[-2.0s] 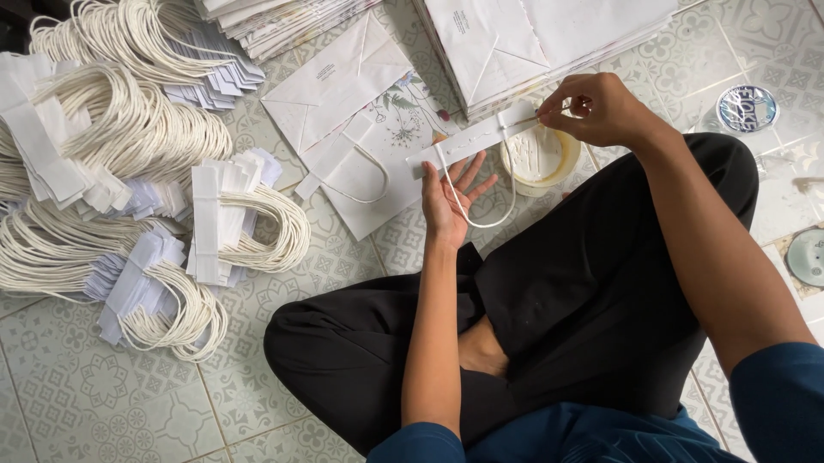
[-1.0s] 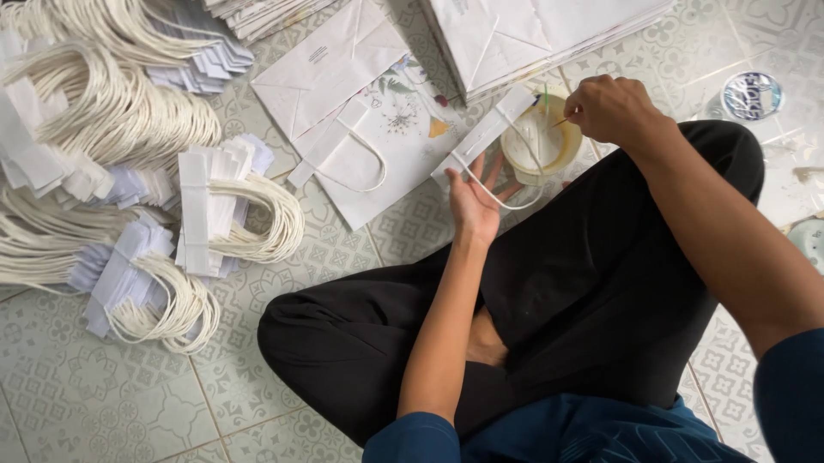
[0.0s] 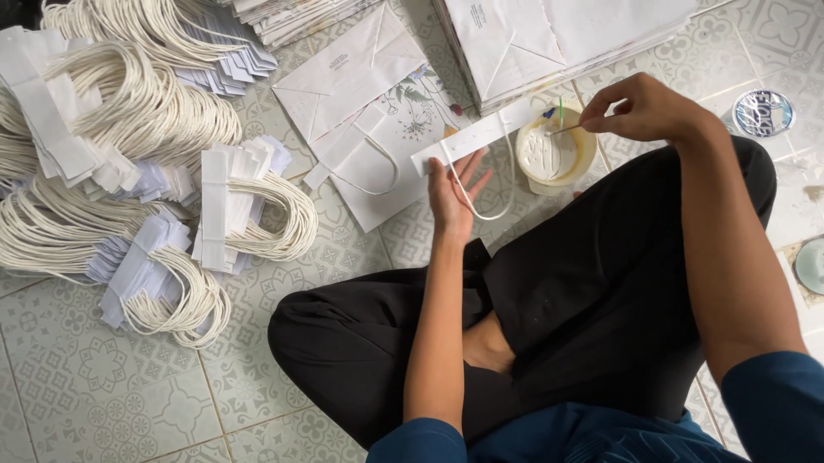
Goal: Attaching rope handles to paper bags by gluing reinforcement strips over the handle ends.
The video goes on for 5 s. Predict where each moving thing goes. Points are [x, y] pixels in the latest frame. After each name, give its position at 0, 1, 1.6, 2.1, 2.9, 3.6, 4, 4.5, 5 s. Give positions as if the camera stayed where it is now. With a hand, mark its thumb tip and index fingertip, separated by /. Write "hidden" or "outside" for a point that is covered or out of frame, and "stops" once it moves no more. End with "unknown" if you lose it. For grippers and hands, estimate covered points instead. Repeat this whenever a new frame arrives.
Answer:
white rope handle with paper strip: [471, 139] [496, 150] [495, 149] [495, 151] [438, 173] [459, 191] stops
thin glue stick: [570, 127] [497, 142] [496, 143] [502, 144] [499, 134] [468, 151] [469, 157] [465, 165] [465, 173]
left hand: [429, 159]/[454, 144] [492, 168]/[492, 147] [490, 167]/[491, 150] [488, 168]/[489, 149] [418, 170]/[422, 167] [440, 181]/[446, 188] [440, 182]/[444, 184] [440, 181]/[441, 176] [436, 181]/[438, 179]
right hand: [592, 130]/[589, 124] [511, 144]/[510, 139] [517, 139]/[514, 135] [521, 138]/[519, 138] [503, 141]/[505, 134] [485, 142]/[489, 140] [485, 149]/[490, 146] [486, 157]/[491, 154] [486, 164]/[493, 161]

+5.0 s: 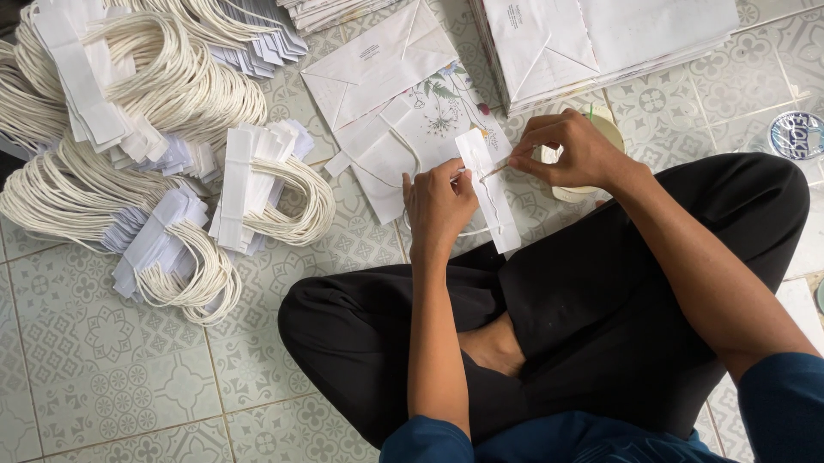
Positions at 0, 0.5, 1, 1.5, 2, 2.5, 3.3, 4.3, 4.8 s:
white rope handle with paper strip: [487, 190] [481, 183] [477, 179] [470, 181] [453, 164] [456, 129] [522, 62] [444, 214] [433, 189]
thin glue stick: [500, 168] [501, 175] [502, 179] [505, 187] [535, 164] [609, 147] stops
left hand: [464, 176]/[466, 174] [453, 172]/[458, 169] [445, 170]/[452, 168] [438, 171]/[447, 170] [423, 166]/[429, 163] [431, 160]/[433, 159] [413, 217]/[404, 186] [416, 164]/[412, 165] [405, 158]/[404, 159]
right hand: [515, 163]/[522, 160] [515, 168]/[521, 165] [516, 170]/[521, 164] [517, 177]/[523, 173] [555, 159]/[558, 152] [519, 148]/[508, 143] [563, 76]/[549, 82] [487, 252]/[478, 250] [464, 210]/[461, 210]

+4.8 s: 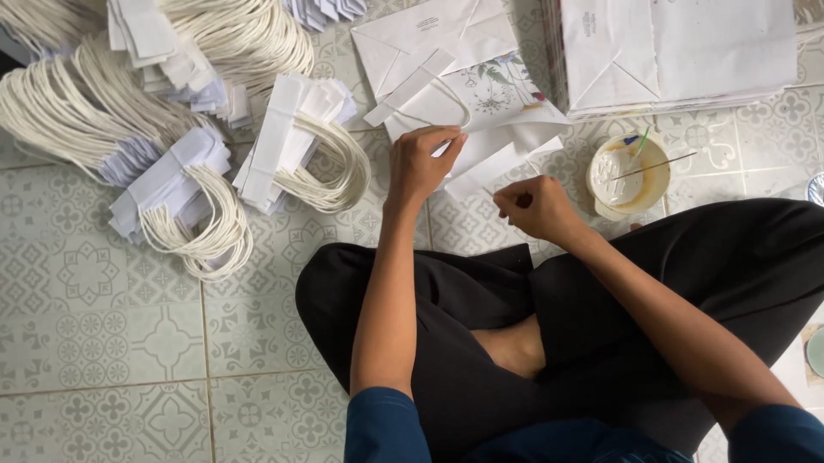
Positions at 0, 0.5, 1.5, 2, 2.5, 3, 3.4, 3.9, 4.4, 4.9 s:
white rope handle with paper strip: [489, 171] [481, 167] [491, 176] [495, 175] [499, 200] [499, 200] [499, 200] [499, 200] [499, 200] [462, 210]
white rope handle with paper strip: [412, 90] [412, 90] [412, 90] [412, 90] [412, 90] [412, 90] [412, 90] [412, 90] [436, 82] [430, 43]
white floral paper bag: [456, 81] [454, 83] [473, 88] [476, 84] [467, 89] [467, 88] [468, 87] [469, 100] [469, 100] [442, 99]
left hand: [462, 137]/[461, 137] [462, 150]/[459, 154] [464, 168]/[458, 170] [465, 168]/[460, 167] [433, 173]/[436, 151] [424, 173]/[430, 144] [420, 173]/[429, 145] [428, 146]/[420, 150] [434, 136]/[424, 132] [420, 128]/[410, 122]
right hand: [502, 201]/[498, 202] [472, 200]/[476, 193] [517, 187]/[518, 185] [518, 186]/[519, 183] [505, 171]/[520, 145] [478, 184]/[481, 157] [431, 203]/[432, 179] [526, 187]/[525, 181] [572, 160]/[567, 140] [511, 157]/[534, 139]

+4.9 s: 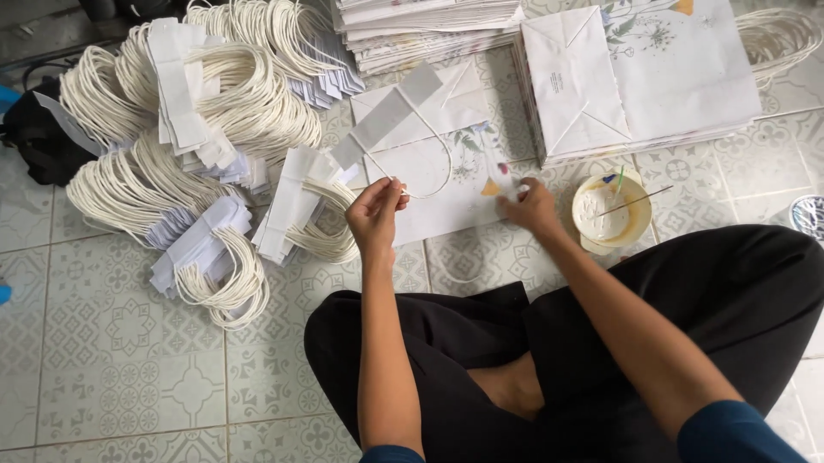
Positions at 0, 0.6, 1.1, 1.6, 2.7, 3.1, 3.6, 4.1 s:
white rope handle with paper strip: [456, 252] [444, 254] [431, 255] stops
white rope handle with paper strip: [389, 118] [352, 121] [328, 131] [515, 148] [493, 170] [492, 176] stops
thin glue stick: [632, 202] [632, 202] [632, 202] [632, 202] [584, 203] [577, 200] [575, 207] [573, 225]
white floral paper bag: [433, 154] [509, 117] [446, 146] stops
left hand: [398, 183]/[391, 178] [372, 189]/[368, 184] [350, 197]/[343, 192] [488, 200]/[486, 193] [459, 191]/[472, 177] [459, 192]/[467, 179] stops
right hand: [498, 201]/[520, 183] [575, 146]/[580, 138] [444, 252]/[443, 226] [541, 170]/[539, 174] [587, 206]/[587, 195] [586, 193]/[586, 190] [585, 204]/[587, 202] [582, 218]/[586, 216]

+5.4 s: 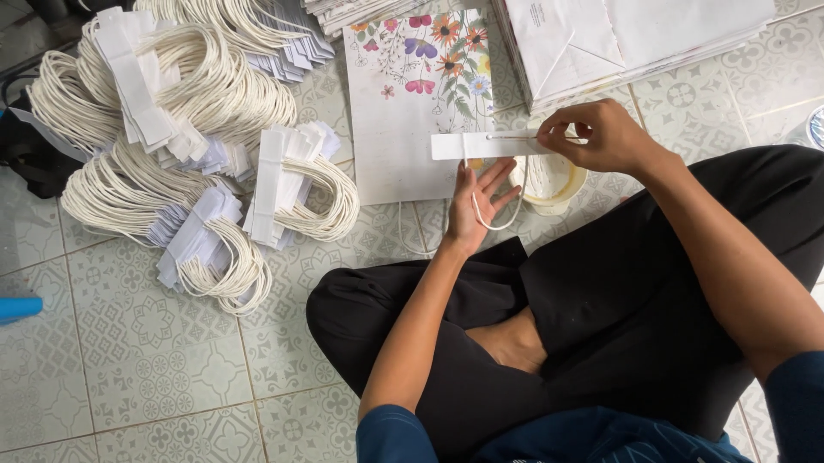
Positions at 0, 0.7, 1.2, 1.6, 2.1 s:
white rope handle with paper strip: [493, 147] [495, 148] [492, 147] [485, 144] [439, 141]
thin glue stick: [528, 138] [524, 144] [534, 140] [544, 135] [593, 136]
left hand: [465, 165]/[473, 154] [472, 168]/[480, 159] [463, 167]/[468, 159] [453, 165]/[459, 149] [421, 166]/[426, 149]
right hand: [550, 142]/[547, 137] [549, 147]/[547, 142] [558, 143]/[557, 137] [565, 138]/[563, 130] [606, 140]/[606, 130]

